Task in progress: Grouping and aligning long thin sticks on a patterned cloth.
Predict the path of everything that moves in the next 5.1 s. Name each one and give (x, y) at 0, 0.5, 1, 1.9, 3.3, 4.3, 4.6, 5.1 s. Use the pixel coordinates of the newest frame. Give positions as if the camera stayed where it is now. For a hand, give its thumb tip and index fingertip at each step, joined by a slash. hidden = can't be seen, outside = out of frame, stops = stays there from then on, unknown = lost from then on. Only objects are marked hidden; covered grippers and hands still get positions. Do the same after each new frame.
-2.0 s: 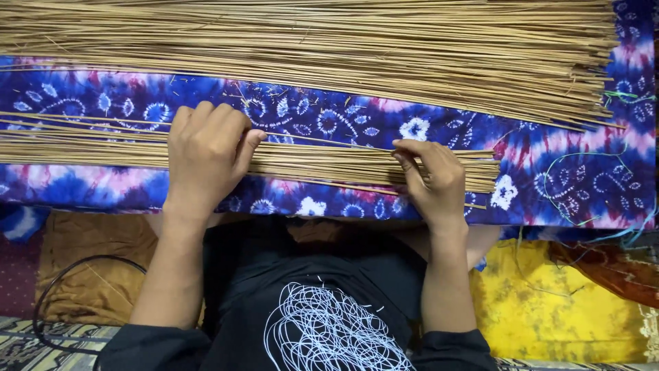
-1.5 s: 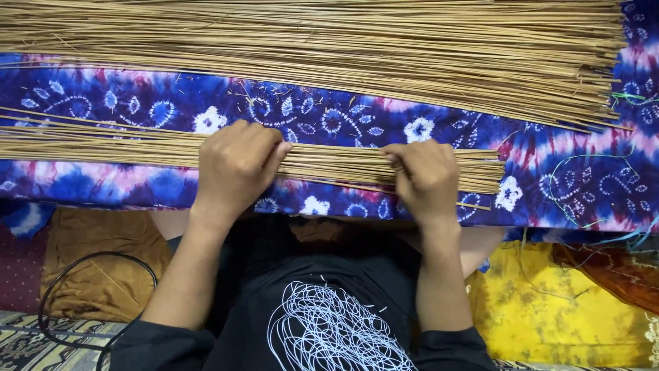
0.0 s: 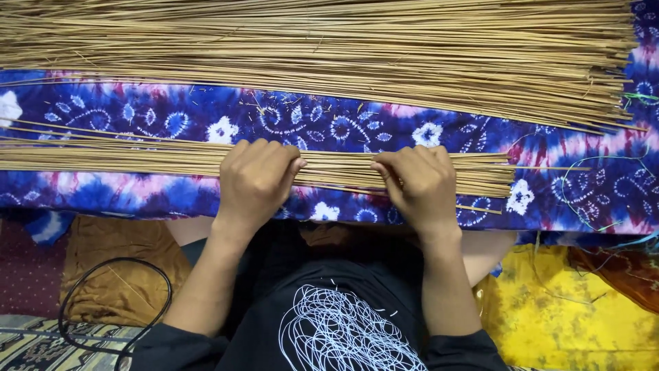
bundle of long thin sticks: (299, 168) (299, 168) (299, 168) (299, 168) (299, 168) (299, 168) (272, 169) (277, 172)
single long thin stick: (335, 154) (333, 152) (296, 148) (291, 142) hidden hidden hidden hidden
left hand: (302, 155)/(296, 158) (297, 156)/(287, 158) (296, 144)/(286, 148) (265, 137)/(258, 142) (326, 161)/(324, 164) (258, 103)/(275, 94) (320, 195)/(319, 153) (323, 178)/(298, 163)
right hand: (375, 161)/(378, 164) (372, 157)/(373, 158) (390, 149)/(391, 148) (414, 151)/(412, 150) (379, 192)/(385, 152) (382, 188)/(392, 149) (382, 202)/(389, 159) (391, 190)/(394, 169)

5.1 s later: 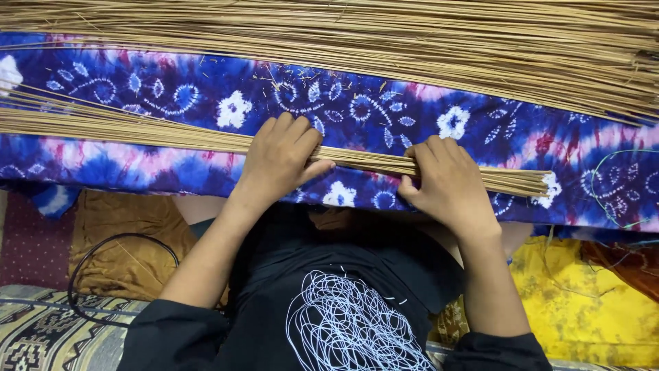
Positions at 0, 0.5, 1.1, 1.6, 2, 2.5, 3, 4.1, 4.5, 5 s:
bundle of long thin sticks: (293, 151) (292, 151) (295, 150) (293, 150) (294, 155) (295, 155) (295, 156) (281, 143) (270, 136) (285, 128)
left hand: (337, 162)/(312, 144) (337, 159)/(309, 145) (336, 161)/(308, 148) (317, 161)/(308, 148) (317, 159)/(309, 153) (314, 168)/(309, 154) (313, 159)/(312, 155) (255, 123)/(233, 142) (229, 106)/(215, 143) (262, 106)/(251, 132)
right hand: (406, 177)/(411, 155) (403, 182)/(414, 167) (397, 179)/(411, 167) (395, 173)/(409, 163) (404, 182)/(404, 159) (400, 182)/(404, 162) (404, 184)/(407, 161) (450, 166)/(463, 150) (636, 152)/(597, 90) (583, 134)/(537, 91)

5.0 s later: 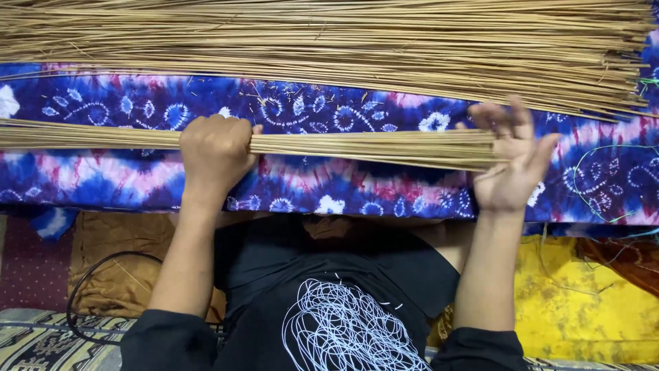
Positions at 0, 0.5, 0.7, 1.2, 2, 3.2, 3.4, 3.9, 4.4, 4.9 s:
bundle of long thin sticks: (268, 143) (278, 151) (282, 159) (271, 151) (283, 152) (278, 144) (276, 143) (281, 133) stops
left hand: (251, 122)/(240, 146) (274, 148)/(258, 144) (267, 166)/(254, 155) (244, 125)/(232, 154) (272, 140)/(259, 150) (294, 152)/(282, 149) (297, 150)/(283, 150) (296, 145)/(282, 142) (295, 147)/(282, 143) (290, 142)/(276, 143)
right hand: (560, 137)/(515, 98) (542, 137)/(519, 163) (535, 152)/(518, 176) (625, 155)/(572, 101) (410, 166)/(424, 139) (420, 166)/(419, 157) (425, 166)/(420, 155) (440, 157)/(433, 143) (440, 162)/(435, 146) (433, 159)/(429, 135)

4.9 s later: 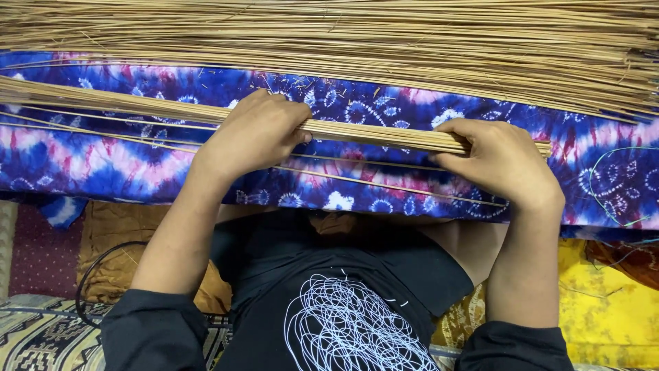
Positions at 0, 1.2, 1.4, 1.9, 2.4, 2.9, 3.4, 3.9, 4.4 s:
right hand: (445, 158)/(440, 133) (443, 159)/(438, 144) (442, 158)/(439, 145) (445, 157)/(437, 140) (443, 162)/(438, 145) (445, 161)/(439, 148) (441, 156)/(438, 143) stops

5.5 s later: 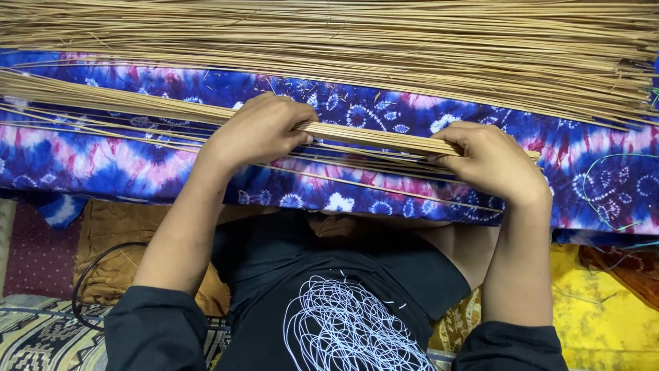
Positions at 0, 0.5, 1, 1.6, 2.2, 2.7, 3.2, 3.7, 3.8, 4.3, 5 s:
right hand: (443, 161)/(436, 144) (443, 161)/(435, 151) (442, 160)/(435, 151) (444, 158)/(437, 150) (436, 161)/(430, 141) (434, 161)/(427, 143) (437, 157)/(429, 140) (435, 158)/(427, 135) (430, 158)/(424, 139) (439, 163)/(424, 143) (442, 164)/(427, 142)

